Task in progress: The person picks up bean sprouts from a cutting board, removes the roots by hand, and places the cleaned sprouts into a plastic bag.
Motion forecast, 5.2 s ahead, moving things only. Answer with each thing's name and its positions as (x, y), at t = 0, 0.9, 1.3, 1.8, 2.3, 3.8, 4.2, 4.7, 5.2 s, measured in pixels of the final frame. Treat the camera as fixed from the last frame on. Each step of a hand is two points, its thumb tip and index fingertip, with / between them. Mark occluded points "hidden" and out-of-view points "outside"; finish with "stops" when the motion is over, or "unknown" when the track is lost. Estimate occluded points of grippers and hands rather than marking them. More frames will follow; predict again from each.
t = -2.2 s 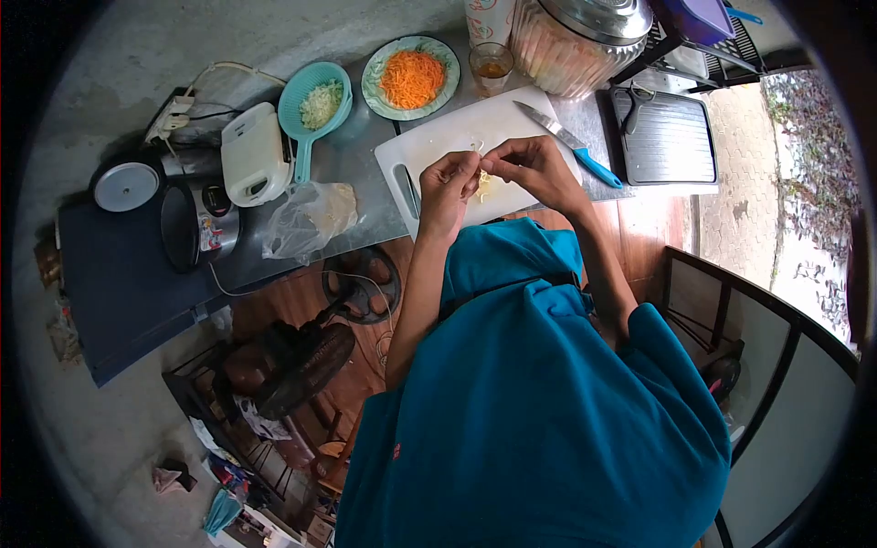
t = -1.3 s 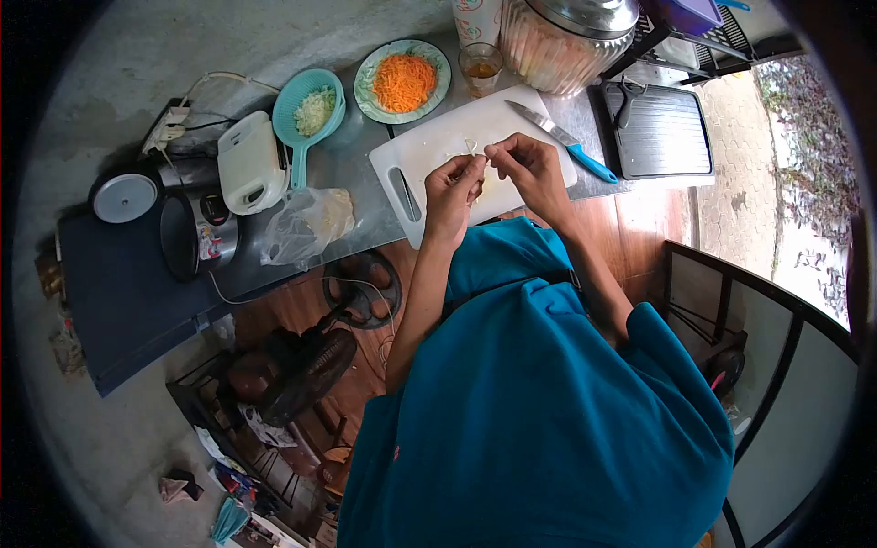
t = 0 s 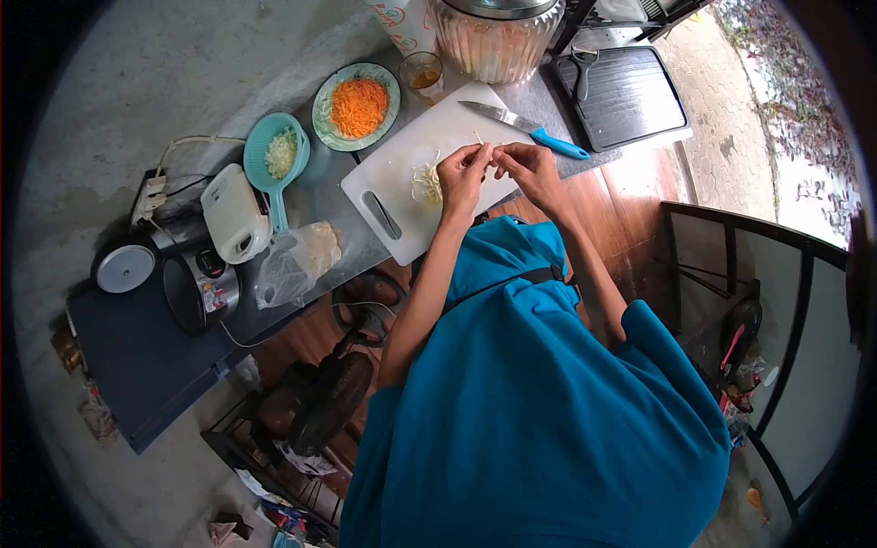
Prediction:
handful of bean sprouts: (471, 169) (422, 201) (416, 202) (420, 200) (426, 207) (418, 197) (416, 207) (414, 223) (422, 245)
left hand: (491, 147)/(491, 148) (427, 180)/(435, 195) (403, 174)/(424, 178) (389, 167)/(436, 161) (390, 171)/(436, 157) (423, 181)/(427, 182) (417, 176)/(419, 181) (382, 184)/(439, 188) (439, 234)/(446, 230)
right hand: (497, 154)/(491, 157) (507, 156)/(502, 143) (510, 156)/(514, 143) (482, 155)/(483, 134) (433, 189)/(422, 181) (506, 158)/(507, 155) (503, 151)/(509, 151) (412, 204)/(416, 202) (441, 228)/(441, 227)

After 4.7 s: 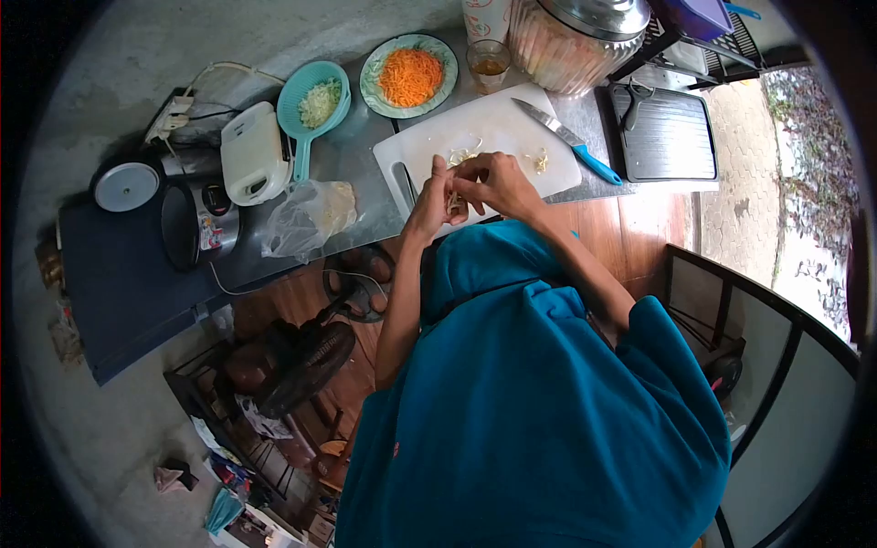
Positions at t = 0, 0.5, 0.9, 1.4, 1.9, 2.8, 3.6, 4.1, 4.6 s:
handful of bean sprouts: (454, 203) (454, 227) (455, 222) hidden hidden (453, 196) (450, 190) (451, 189) hidden
left hand: (434, 156)/(484, 175) (475, 220)/(481, 218) (474, 216)/(475, 214) (471, 188)/(473, 192) (443, 177)/(444, 187) (434, 147)/(472, 154) (456, 165)/(474, 169) (454, 163)/(462, 176) (469, 174)/(466, 182)
right hand: (457, 183)/(459, 183) (477, 215)/(475, 214) (484, 201)/(490, 204) (536, 163)/(546, 168) (551, 164)/(557, 175) (467, 191)/(464, 180) (465, 149)/(459, 148) (471, 173)/(472, 161) (531, 170)/(535, 169)

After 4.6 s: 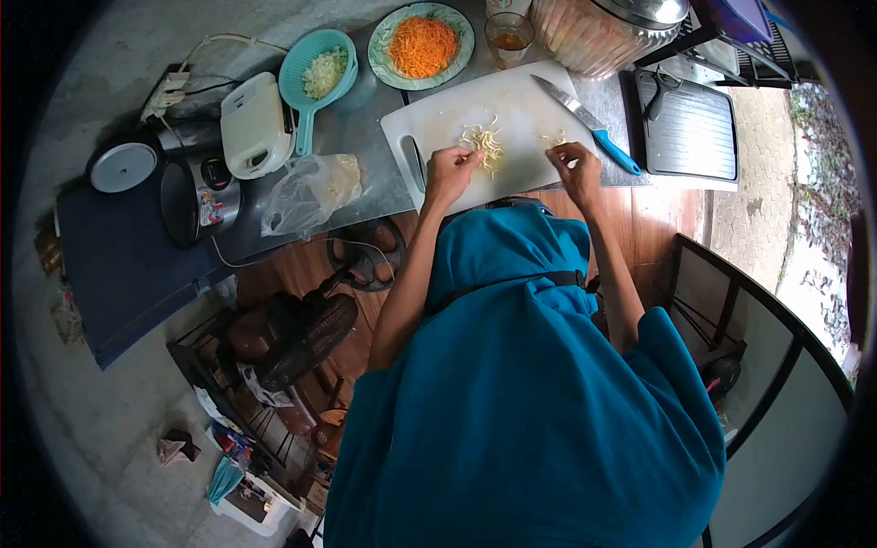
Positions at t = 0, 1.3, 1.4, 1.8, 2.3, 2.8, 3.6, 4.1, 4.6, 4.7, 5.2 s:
handful of bean sprouts: hidden (479, 165) (482, 164) (471, 161) (477, 155) (478, 154) (468, 159) (465, 170) (453, 180) (454, 180) (435, 184)
left hand: (482, 153)/(478, 161) (471, 128)/(501, 145) (485, 139)/(499, 153) (484, 140)/(488, 153) (490, 141)/(495, 151) (498, 142)/(495, 157) (452, 116)/(485, 126) (454, 120)/(485, 123) (463, 146)/(469, 137) (463, 146)/(467, 135) (426, 143)/(446, 139)
right hand: (548, 153)/(552, 152) (501, 155)/(508, 153) (506, 145)/(512, 147) (530, 131)/(536, 134) (538, 139)/(537, 133) (535, 137)/(534, 135) (543, 137)/(546, 124) (494, 156)/(493, 144) (479, 154)/(488, 147) (478, 150)/(489, 144) (483, 146)/(484, 142)

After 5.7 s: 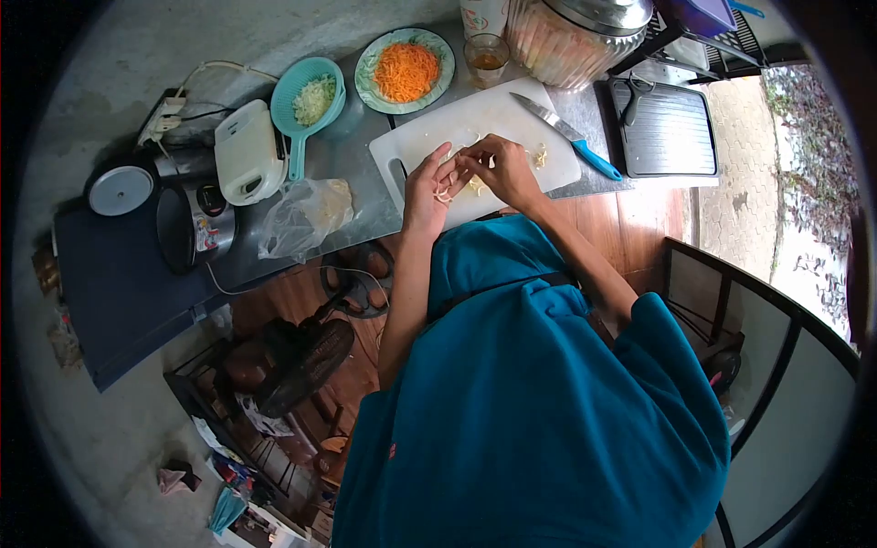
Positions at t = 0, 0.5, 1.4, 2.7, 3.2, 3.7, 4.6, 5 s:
handful of bean sprouts: (443, 195) (453, 193) (460, 188) hidden hidden hidden hidden hidden
left hand: (436, 152)/(451, 146) (446, 152)/(463, 145) (441, 144)/(470, 141) (439, 192)/(445, 181) (379, 208)/(384, 204) (325, 289)/(327, 285) (368, 273)/(370, 273) (399, 227)/(399, 227)
right hand: (466, 161)/(468, 155) (538, 155)/(538, 149) (546, 154)/(547, 149) (446, 182)/(450, 171) (386, 216)/(378, 203) (319, 289)/(333, 280) (357, 278)/(361, 272) (390, 218)/(391, 218)

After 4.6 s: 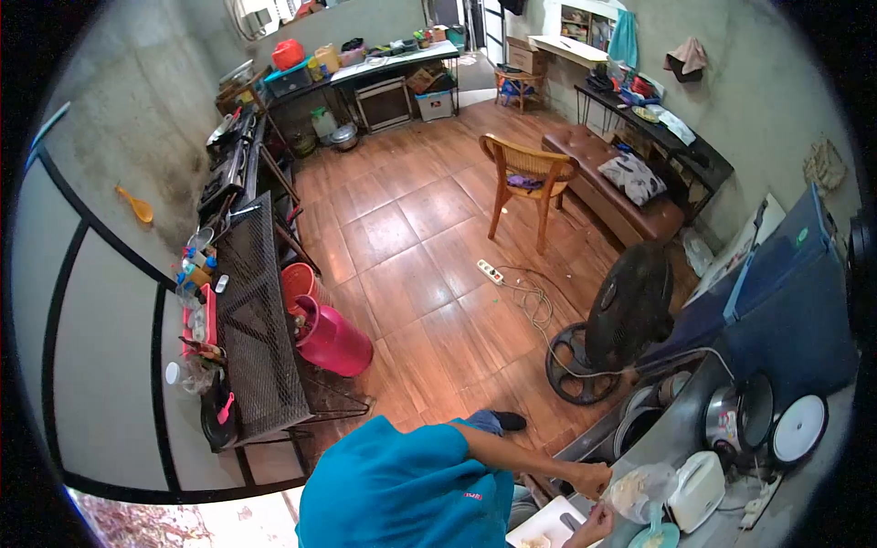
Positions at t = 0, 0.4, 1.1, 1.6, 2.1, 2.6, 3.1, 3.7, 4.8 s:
left hand: (594, 498)/(592, 495) (576, 536)/(575, 532) outside/(568, 545) outside/(538, 547) outside (552, 542)/(558, 543) (548, 540)/(562, 547) outside/(563, 547) outside
right hand: (602, 502)/(599, 502) (583, 543)/(582, 540) outside outside outside outside outside outside outside

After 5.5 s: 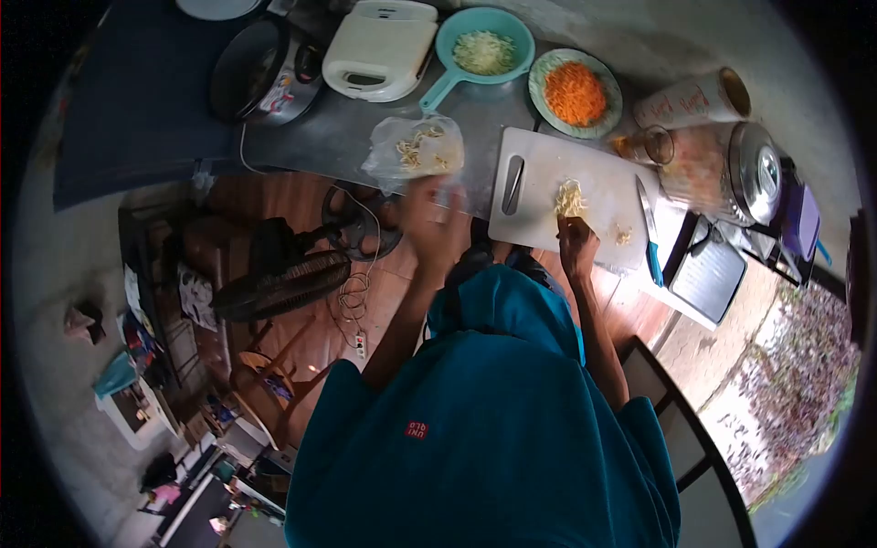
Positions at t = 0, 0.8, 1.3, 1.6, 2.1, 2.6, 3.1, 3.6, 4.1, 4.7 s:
small bunch of bean sprouts: (418, 145) (402, 157) (400, 147) (409, 139) (466, 154) (538, 187) (603, 202) (666, 235) (642, 236) (588, 215)
left hand: (457, 191)/(444, 178) (364, 167)/(361, 169) (366, 167)/(358, 164) (400, 182)/(405, 169) (442, 131)/(474, 129) (541, 149)/(561, 170) (624, 191)/(629, 191) (664, 216)/(665, 220) (645, 221)/(640, 223) (594, 210)/(582, 210)
right hand: (560, 217)/(563, 222) (405, 152)/(413, 147) (411, 145)/(413, 137) (418, 136)/(419, 133) (474, 162)/(475, 139) (563, 177)/(540, 145) (637, 202)/(646, 174) (685, 231)/(677, 222) (664, 234)/(658, 236) (630, 245)/(632, 244)

